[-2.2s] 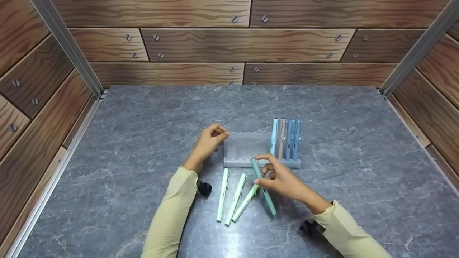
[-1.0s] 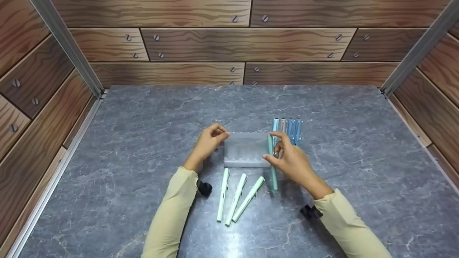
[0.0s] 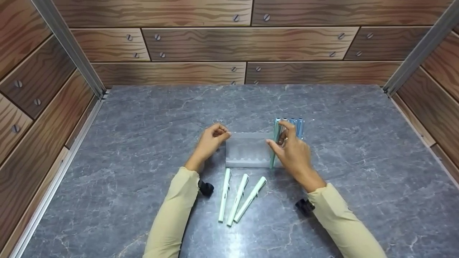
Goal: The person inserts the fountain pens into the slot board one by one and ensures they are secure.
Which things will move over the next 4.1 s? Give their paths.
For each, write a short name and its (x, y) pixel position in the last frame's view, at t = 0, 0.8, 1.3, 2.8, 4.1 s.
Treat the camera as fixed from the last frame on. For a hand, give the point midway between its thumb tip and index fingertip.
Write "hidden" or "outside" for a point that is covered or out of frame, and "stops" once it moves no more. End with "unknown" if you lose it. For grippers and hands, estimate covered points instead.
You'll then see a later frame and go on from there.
right hand: (278, 135) (275, 130) (275, 131) (274, 133) (273, 144)

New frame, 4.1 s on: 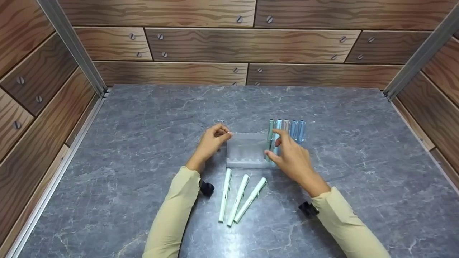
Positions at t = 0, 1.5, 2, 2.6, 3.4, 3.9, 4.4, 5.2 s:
right hand: (274, 145) (269, 189) (268, 190) (267, 191) (264, 190) (265, 189) (266, 187) (268, 179)

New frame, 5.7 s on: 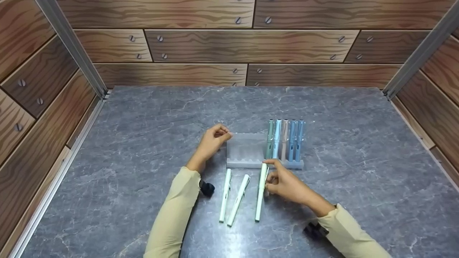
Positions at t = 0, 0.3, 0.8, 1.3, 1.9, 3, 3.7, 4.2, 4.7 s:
light green fountain pen: (261, 192) (262, 191) (266, 191) (265, 184) (266, 172) (269, 148) (266, 143) (264, 142) (263, 141)
right hand: (270, 175) (272, 177) (274, 176) (274, 169) (273, 159) (278, 140) (275, 135) (272, 135) (271, 133)

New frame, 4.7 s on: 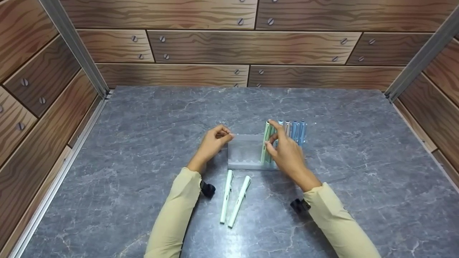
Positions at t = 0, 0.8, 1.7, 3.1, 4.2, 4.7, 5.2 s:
right hand: (273, 135) (271, 136) (272, 135) (261, 167) (254, 188) stops

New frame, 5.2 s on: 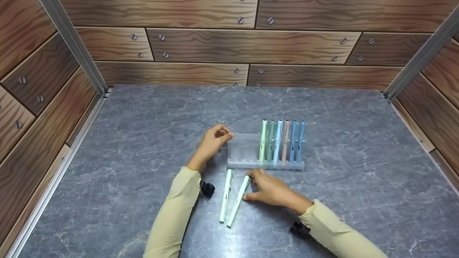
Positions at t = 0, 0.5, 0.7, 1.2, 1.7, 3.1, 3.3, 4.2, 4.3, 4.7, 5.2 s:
pale mint green fountain pen: (238, 201) (239, 201) (241, 200) (244, 197) (249, 195) (252, 182) (253, 179) (254, 161) (255, 159) (255, 153) (257, 148)
right hand: (251, 188) (252, 188) (254, 187) (254, 182) (255, 179) (262, 167) (262, 162) (263, 149) (263, 148) (264, 144) (266, 140)

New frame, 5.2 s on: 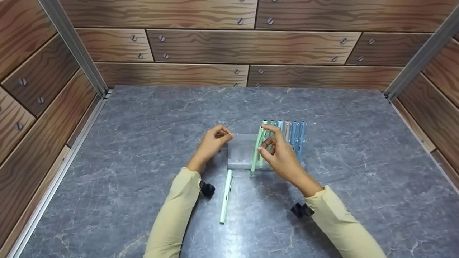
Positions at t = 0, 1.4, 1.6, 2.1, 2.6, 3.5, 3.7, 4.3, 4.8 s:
right hand: (266, 141) (266, 138) (264, 138) (263, 137) (263, 138) (264, 136) (265, 137) (257, 150) (249, 163)

